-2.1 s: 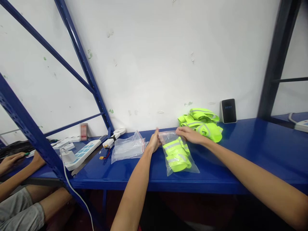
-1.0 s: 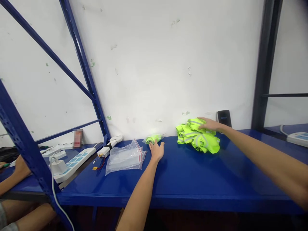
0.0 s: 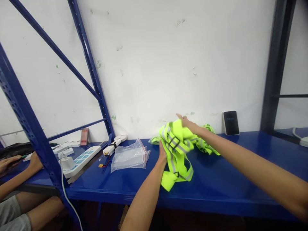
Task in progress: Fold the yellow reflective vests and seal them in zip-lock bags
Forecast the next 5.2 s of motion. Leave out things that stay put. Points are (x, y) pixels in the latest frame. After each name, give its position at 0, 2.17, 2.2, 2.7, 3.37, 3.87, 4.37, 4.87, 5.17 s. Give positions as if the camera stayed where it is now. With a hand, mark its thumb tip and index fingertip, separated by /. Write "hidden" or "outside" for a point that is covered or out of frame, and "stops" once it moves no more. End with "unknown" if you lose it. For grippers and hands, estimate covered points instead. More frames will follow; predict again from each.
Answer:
yellow reflective vest with black buckle: (176, 149) (183, 135) (182, 135) (175, 139) (179, 144) (182, 170) (182, 167) (179, 165) (181, 171)
left hand: (166, 135)/(169, 135) (167, 117)/(173, 119) (170, 116)/(175, 119) (161, 124)/(168, 118) (165, 110)/(166, 103) (174, 141)/(167, 131) (180, 144)/(175, 131) (170, 137)/(166, 132) (175, 139)/(176, 133)
right hand: (177, 128)/(175, 117) (176, 116)/(178, 104) (176, 116)/(178, 104) (187, 120)/(183, 107) (176, 113)/(172, 104) (180, 146)/(177, 136) (182, 141)/(184, 138) (178, 140)/(174, 132) (178, 145)/(177, 144)

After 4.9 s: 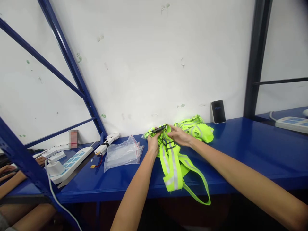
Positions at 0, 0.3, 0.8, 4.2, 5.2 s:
left hand: (161, 131)/(157, 127) (165, 133)/(166, 127) (163, 131)/(169, 131) unknown
right hand: (168, 134)/(164, 127) (168, 138)/(168, 137) (171, 133)/(171, 135) (170, 129)/(173, 121) (168, 130)/(164, 125)

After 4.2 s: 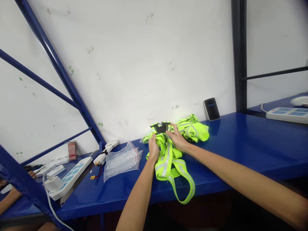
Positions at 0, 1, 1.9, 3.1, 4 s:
yellow reflective vest with black buckle: (168, 156) (164, 158) (164, 161) (164, 158) (164, 157)
right hand: (166, 132)/(168, 123) (164, 133)/(160, 128) (165, 130)/(159, 131) (166, 128)/(161, 130) (164, 130)/(162, 124)

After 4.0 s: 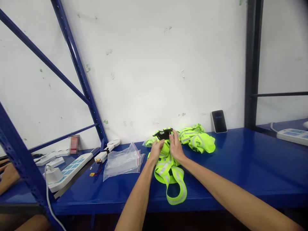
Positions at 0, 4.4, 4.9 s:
yellow reflective vest with black buckle: (167, 162) (170, 158) (169, 156)
left hand: (165, 139)/(165, 142) (164, 140)/(158, 136) (157, 135)/(162, 133)
right hand: (170, 135)/(169, 129) (167, 138)/(163, 136) (170, 133)/(173, 126)

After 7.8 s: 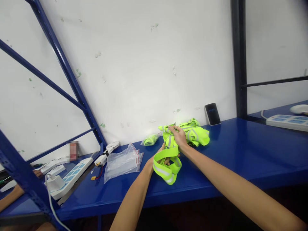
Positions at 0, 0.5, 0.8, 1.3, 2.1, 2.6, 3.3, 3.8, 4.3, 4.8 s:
yellow reflective vest with black buckle: (169, 153) (166, 152) (161, 162) (160, 178) (175, 174) (172, 167) (167, 159) (166, 154) (163, 151) (162, 165)
left hand: (170, 149)/(173, 145) (173, 160)/(169, 159) (168, 174)/(169, 166) (160, 182)/(164, 168) (168, 192)/(169, 174) (155, 191)/(167, 175) (169, 165)/(172, 163) (164, 146)/(166, 145) (162, 145)/(159, 149) (165, 159)/(166, 161)
right hand: (169, 127)/(171, 129) (170, 132)/(170, 123) (168, 135)/(165, 128) (175, 158)/(160, 155) (180, 165)/(168, 161) (175, 163)/(171, 150) (169, 159)/(161, 152) (172, 155)/(162, 150) (174, 151)/(161, 148) (174, 160)/(162, 164)

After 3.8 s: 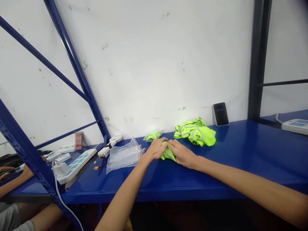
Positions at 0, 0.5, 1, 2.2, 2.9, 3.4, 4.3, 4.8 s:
yellow reflective vest with black buckle: (168, 152) (166, 148) (163, 162) (166, 138) (174, 139) (175, 141) (174, 145) (175, 148)
clear zip-lock bag: (125, 155) (125, 155) (125, 155) (131, 148) (150, 144) (147, 147) stops
left hand: (166, 144)/(169, 143) (165, 143)/(161, 147) (167, 156)/(168, 159) (145, 147)/(140, 133) (166, 150)/(161, 133) (167, 154)/(162, 135) (166, 155)/(162, 137) (167, 159)/(162, 137)
right hand: (174, 154)/(164, 148) (177, 150)/(164, 145) (176, 159)/(163, 162) (176, 140)/(164, 134) (182, 136)/(171, 132) (179, 138)/(170, 134) (182, 144)/(168, 142) (181, 146)/(167, 142)

